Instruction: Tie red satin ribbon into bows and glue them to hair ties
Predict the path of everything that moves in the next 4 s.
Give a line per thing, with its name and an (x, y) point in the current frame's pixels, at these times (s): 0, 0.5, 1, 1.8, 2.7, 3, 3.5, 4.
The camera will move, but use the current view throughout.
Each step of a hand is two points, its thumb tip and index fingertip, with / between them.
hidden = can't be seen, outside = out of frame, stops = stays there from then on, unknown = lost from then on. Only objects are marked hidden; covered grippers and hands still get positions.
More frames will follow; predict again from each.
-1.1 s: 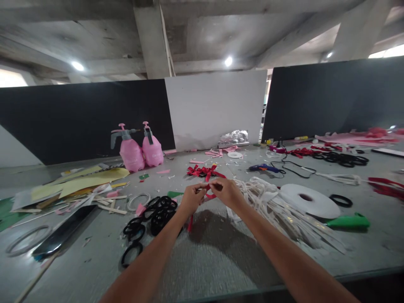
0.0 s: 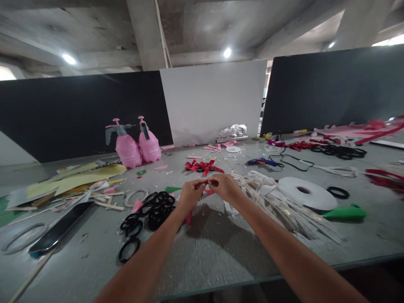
red satin ribbon: (203, 187) (201, 187) (204, 184) (204, 193) (207, 197) (206, 196) (207, 195) (204, 189)
left hand: (206, 185)/(209, 184) (207, 186)/(209, 191) (202, 179)/(204, 178) (204, 180)/(203, 184) (200, 182)/(202, 181) (201, 183)/(203, 181) (200, 183)/(203, 183) (193, 180)/(196, 176)
right hand: (211, 184)/(207, 186) (211, 184)/(209, 185) (210, 176)/(209, 183) (206, 181)/(205, 180) (204, 185)/(199, 183) (204, 185)/(200, 186) (204, 186)/(201, 188) (204, 184)/(200, 183)

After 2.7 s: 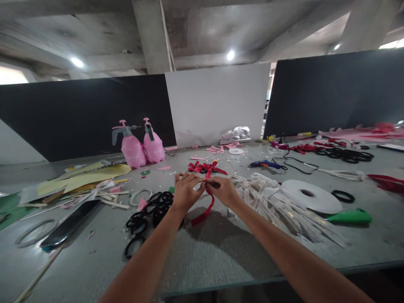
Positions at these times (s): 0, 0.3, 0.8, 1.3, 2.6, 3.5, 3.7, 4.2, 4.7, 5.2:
red satin ribbon: (210, 197) (210, 196) (211, 196) (207, 189) (210, 200) (207, 184) (206, 183) (208, 183) (202, 186) (205, 193)

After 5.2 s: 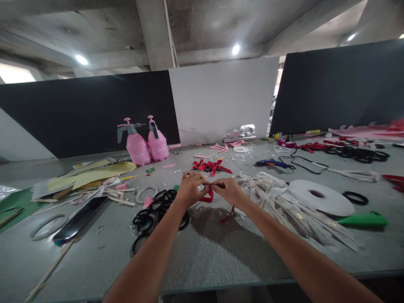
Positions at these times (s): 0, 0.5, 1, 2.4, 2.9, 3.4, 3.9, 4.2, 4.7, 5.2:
left hand: (208, 186)/(210, 185) (209, 189)/(210, 189) (200, 178)/(201, 179) (209, 187)/(209, 186) (205, 181)/(204, 181) (208, 185)/(208, 185) stops

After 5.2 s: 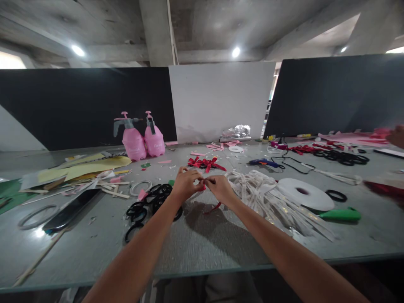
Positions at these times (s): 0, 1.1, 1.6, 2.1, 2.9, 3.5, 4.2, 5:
left hand: (202, 182)/(203, 182) (202, 178)/(203, 178) (202, 180)/(204, 178) (202, 179)/(203, 179) (202, 181)/(203, 181) (199, 177)/(199, 177) (201, 171)/(202, 174) (206, 177)/(205, 178)

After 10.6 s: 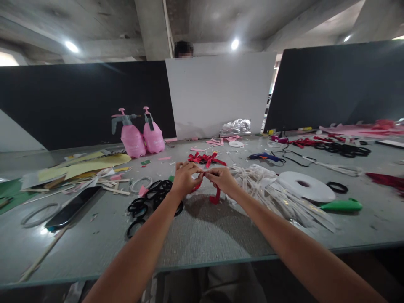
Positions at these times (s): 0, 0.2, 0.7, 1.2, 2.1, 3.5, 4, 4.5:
red satin ribbon: (209, 181) (208, 181) (205, 181) (201, 179) (205, 174) (207, 186) (207, 187) (205, 183)
left hand: (203, 174)/(204, 174) (203, 174)/(204, 174) (201, 174)/(202, 174) (193, 165)/(194, 167) (202, 171)/(203, 171) (204, 177)/(205, 178) (203, 178)/(203, 179) (194, 169)/(194, 170)

